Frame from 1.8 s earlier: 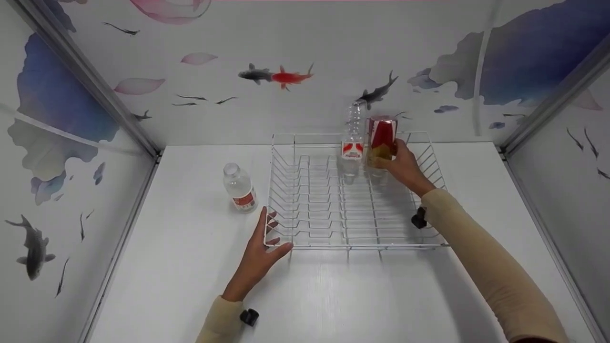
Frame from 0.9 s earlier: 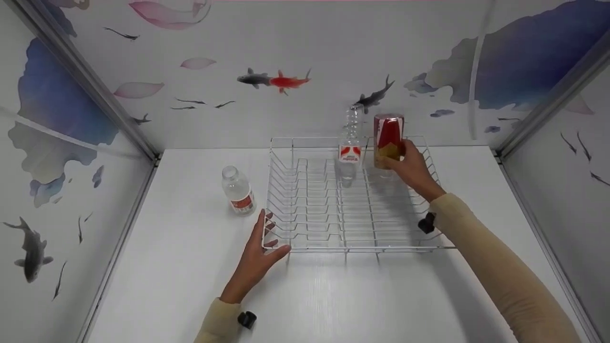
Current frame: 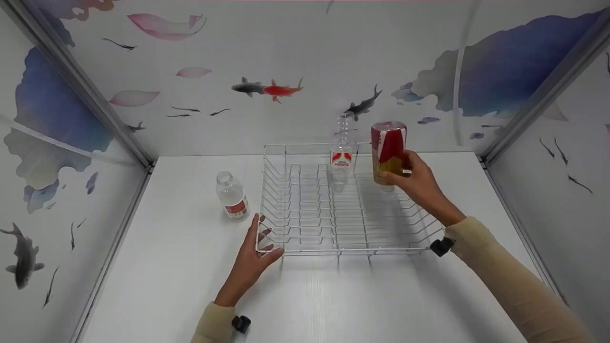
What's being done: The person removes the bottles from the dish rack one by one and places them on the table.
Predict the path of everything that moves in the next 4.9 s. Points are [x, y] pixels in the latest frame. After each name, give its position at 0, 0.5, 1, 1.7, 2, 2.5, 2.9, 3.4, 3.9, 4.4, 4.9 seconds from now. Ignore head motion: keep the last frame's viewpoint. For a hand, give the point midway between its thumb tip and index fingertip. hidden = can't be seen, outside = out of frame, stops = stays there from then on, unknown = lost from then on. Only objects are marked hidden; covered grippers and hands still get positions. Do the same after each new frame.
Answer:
red and gold labeled bottle: [388, 155] [388, 164] [385, 173] [384, 186] [381, 188] [379, 191] [377, 193] [372, 197] [369, 200] [362, 206] [359, 212]
right hand: [390, 163] [391, 173] [388, 181] [389, 196] [388, 198] [386, 202] [384, 203] [379, 206] [379, 209] [372, 214] [370, 219]

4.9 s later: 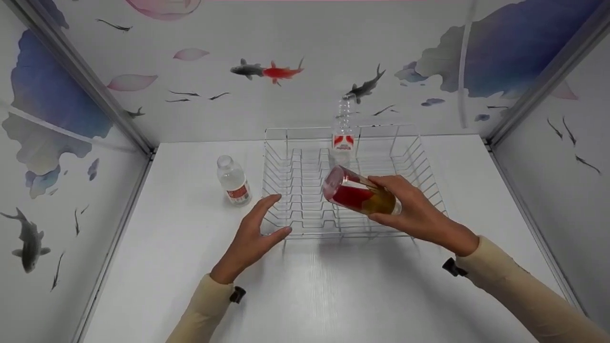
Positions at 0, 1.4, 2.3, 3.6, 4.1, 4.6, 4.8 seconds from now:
red and gold labeled bottle: [361, 194] [351, 205] [350, 216] [346, 224] [343, 224] [330, 213] [324, 212]
left hand: [292, 213] [310, 210] [325, 214] [343, 225] [341, 225] [325, 215] [319, 215]
right hand: [372, 201] [366, 211] [363, 219] [358, 227] [359, 227] [370, 211] [373, 204]

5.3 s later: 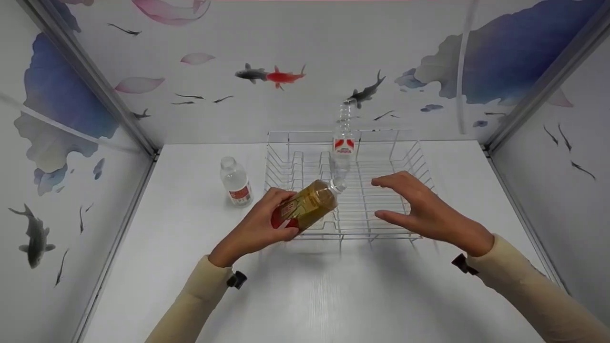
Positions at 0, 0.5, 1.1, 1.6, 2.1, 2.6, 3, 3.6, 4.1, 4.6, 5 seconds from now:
red and gold labeled bottle: [305, 208] [287, 205] [266, 205] [251, 205] [236, 208] [227, 215] [218, 221] [213, 222] [220, 215] [223, 213] [224, 212]
left hand: [306, 214] [288, 215] [268, 215] [256, 216] [244, 218] [235, 223] [227, 228] [221, 228] [227, 222] stops
right hand: [378, 201] [382, 197] [390, 178] [395, 172] [396, 170] stops

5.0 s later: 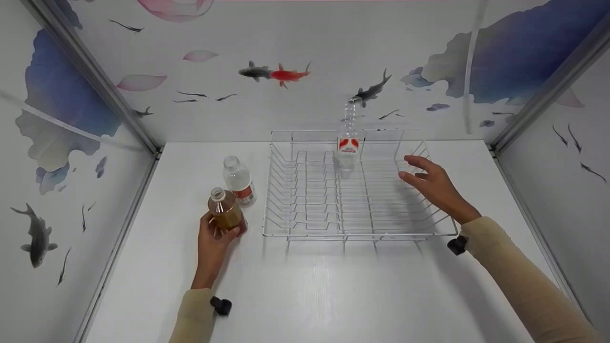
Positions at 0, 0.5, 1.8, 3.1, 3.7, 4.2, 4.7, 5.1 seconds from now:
left hand: [234, 219] [235, 220] [252, 243] [275, 225] [280, 220] [282, 216] stops

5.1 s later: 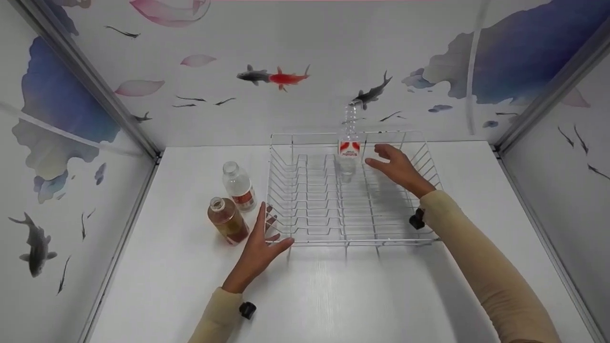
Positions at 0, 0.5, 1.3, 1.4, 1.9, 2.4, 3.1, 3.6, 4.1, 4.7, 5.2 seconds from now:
tall clear ribbed bottle with red and white label: [351, 140] [351, 140] [349, 139] [349, 139] [357, 132] [371, 124] [381, 137] [389, 149] [394, 152] [391, 159] [382, 171]
right hand: [374, 154] [364, 154] [354, 150] [353, 150] [360, 144] [374, 138] [384, 154] [393, 164] [400, 168] [400, 179] [396, 188]

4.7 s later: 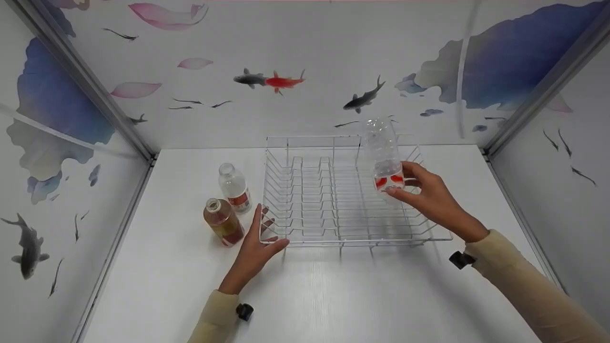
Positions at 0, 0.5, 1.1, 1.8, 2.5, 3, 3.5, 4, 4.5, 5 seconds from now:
tall clear ribbed bottle with red and white label: [384, 161] [376, 172] [373, 178] [370, 186] [361, 199] [356, 212] [351, 222] [348, 231] [345, 236] [341, 244]
left hand: [280, 221] [280, 221] [280, 221] [280, 220] [287, 219] [297, 226] [305, 230] [312, 236] [317, 237] [325, 244]
right hand: [393, 180] [389, 189] [389, 194] [387, 202] [380, 213] [376, 221] [373, 229] [371, 234] [369, 238] [366, 244]

